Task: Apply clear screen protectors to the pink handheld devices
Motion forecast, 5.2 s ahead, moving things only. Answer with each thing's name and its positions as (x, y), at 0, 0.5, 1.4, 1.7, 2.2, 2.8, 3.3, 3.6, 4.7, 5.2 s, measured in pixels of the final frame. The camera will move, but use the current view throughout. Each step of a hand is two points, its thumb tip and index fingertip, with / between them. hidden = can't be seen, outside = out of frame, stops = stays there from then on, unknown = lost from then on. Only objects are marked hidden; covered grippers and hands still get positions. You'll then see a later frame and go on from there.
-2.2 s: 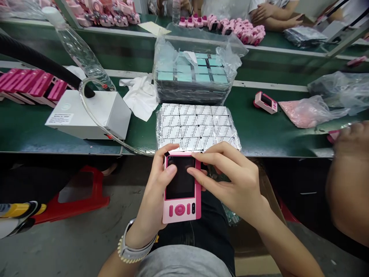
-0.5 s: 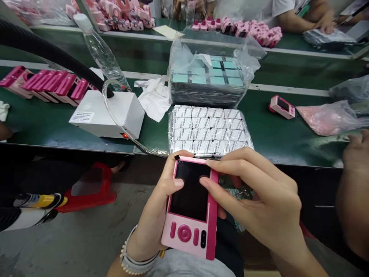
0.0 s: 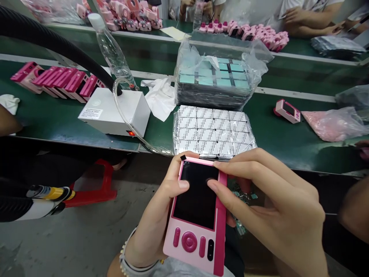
pink toy camera: (196, 214) (199, 210) (200, 208) (197, 202) (197, 199) (197, 196) (197, 178) (205, 169) (221, 171) (247, 197)
clear black-bordered screen protector: (196, 195) (198, 193) (199, 196) (202, 195) (197, 190) (195, 184) (204, 174) (214, 171) hidden hidden
left hand: (195, 177)/(201, 155) (194, 180)/(196, 155) (196, 192)/(196, 161) (192, 184)/(197, 163) (185, 176)/(194, 159) (185, 167)/(191, 155) (194, 173)/(182, 150) (207, 172)/(195, 147) (199, 163)/(210, 160) (225, 215)/(206, 158)
right hand: (214, 178)/(217, 176) (215, 177)/(215, 172) (216, 181)/(218, 174) (229, 176)/(224, 176) (222, 172)/(214, 172) (211, 169)/(210, 166) (212, 201)/(216, 155) (196, 202)/(212, 155) (240, 181)/(241, 180) unknown

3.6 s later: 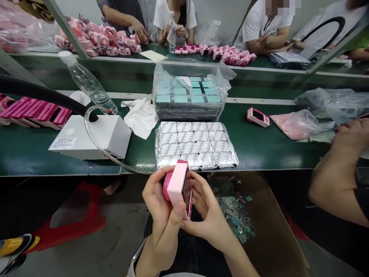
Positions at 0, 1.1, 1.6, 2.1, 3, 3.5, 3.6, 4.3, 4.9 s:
pink toy camera: (178, 190) (193, 190) (211, 217) (197, 195) (208, 200) (199, 189) (188, 186) (196, 198) (194, 202)
clear black-bordered screen protector: (187, 191) hidden hidden (189, 202) (192, 193) (193, 188) (193, 187) (189, 199) (185, 202)
left hand: (178, 194)/(164, 171) (167, 188)/(181, 180) (189, 242)/(174, 181) (162, 183)/(180, 176) (206, 213)/(202, 180) (209, 207)/(194, 168) (192, 201)/(182, 167) (180, 213)/(173, 166) (166, 189)/(172, 171)
right hand: (174, 226)/(188, 172) (215, 195)/(212, 197) unknown

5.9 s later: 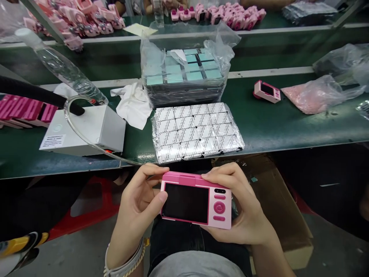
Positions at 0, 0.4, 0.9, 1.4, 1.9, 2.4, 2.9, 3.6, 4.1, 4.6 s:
pink toy camera: (195, 200) (191, 195) (191, 178) (191, 176) (194, 177) (198, 178) (198, 176) (196, 184) (195, 184) (191, 188)
clear black-bordered screen protector: (186, 202) (183, 196) (184, 177) (185, 175) (188, 175) (192, 176) (192, 174) (189, 184) (188, 184) (184, 189)
left hand: (168, 186)/(169, 172) (170, 176)/(168, 173) (175, 182)/(172, 155) (180, 178)/(174, 155) (191, 179)/(178, 155) (180, 177)/(180, 156) (180, 179)/(181, 159) (189, 193)/(186, 164) (188, 199)/(184, 161) (188, 200)/(184, 167)
right hand: (201, 220)/(203, 177) (197, 212)/(197, 174) (195, 195)/(198, 163) (195, 192)/(199, 163) (196, 192)/(201, 164) (200, 194)/(205, 163) (200, 190)/(201, 166) (200, 199)/(199, 169) (198, 199)/(198, 169) (197, 206)/(198, 169)

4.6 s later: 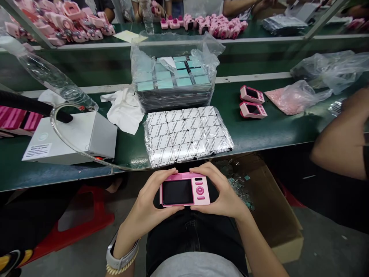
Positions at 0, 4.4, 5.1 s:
pink toy camera: (184, 190) (238, 140) (214, 177)
right hand: (190, 208)/(190, 171) (233, 161)/(257, 125) (212, 201)/(237, 155)

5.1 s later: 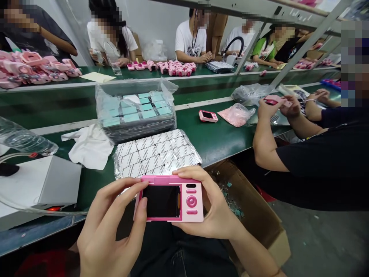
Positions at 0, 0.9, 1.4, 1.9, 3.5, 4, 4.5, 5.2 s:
pink toy camera: (169, 199) (181, 195) (183, 197) (183, 196) (247, 191) (229, 210) (179, 254) (116, 198)
left hand: (141, 198)/(149, 184) (149, 189)/(158, 184) (152, 188)/(161, 182) (151, 191)/(158, 189) (218, 191)/(216, 187) (221, 195)/(220, 195) outside/(208, 244) (123, 182)/(126, 179)
right hand: (174, 222)/(179, 177) (191, 205)/(187, 183) (192, 206)/(189, 184) (189, 205)/(189, 186) (269, 209)/(258, 209) (259, 226)/(239, 223) (200, 255)/(187, 258) (152, 181)/(152, 173)

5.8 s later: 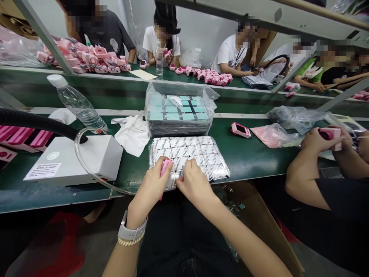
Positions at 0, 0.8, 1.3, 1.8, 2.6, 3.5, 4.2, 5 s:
pink toy camera: (165, 169) (196, 202) (200, 205) (200, 202) (198, 201) (206, 207) (200, 200) (201, 195)
clear black-bordered screen protector: hidden (207, 183) (211, 188) (209, 189) (209, 187) (209, 212) (204, 206) (213, 194)
white printed backing paper: hidden (207, 183) (211, 188) (209, 189) (209, 187) (232, 192) hidden hidden
left hand: (171, 162)/(171, 165) (199, 182)/(194, 175) (201, 185)/(197, 175) (206, 187)/(193, 173) (206, 186)/(193, 172) (217, 203)/(210, 183) (211, 193)/(200, 176) (214, 198)/(201, 178)
right hand: (184, 178)/(182, 173) (216, 194)/(215, 188) (222, 197)/(222, 194) (223, 210)/(218, 206) (222, 203)/(217, 203) (247, 197)/(247, 193) unknown

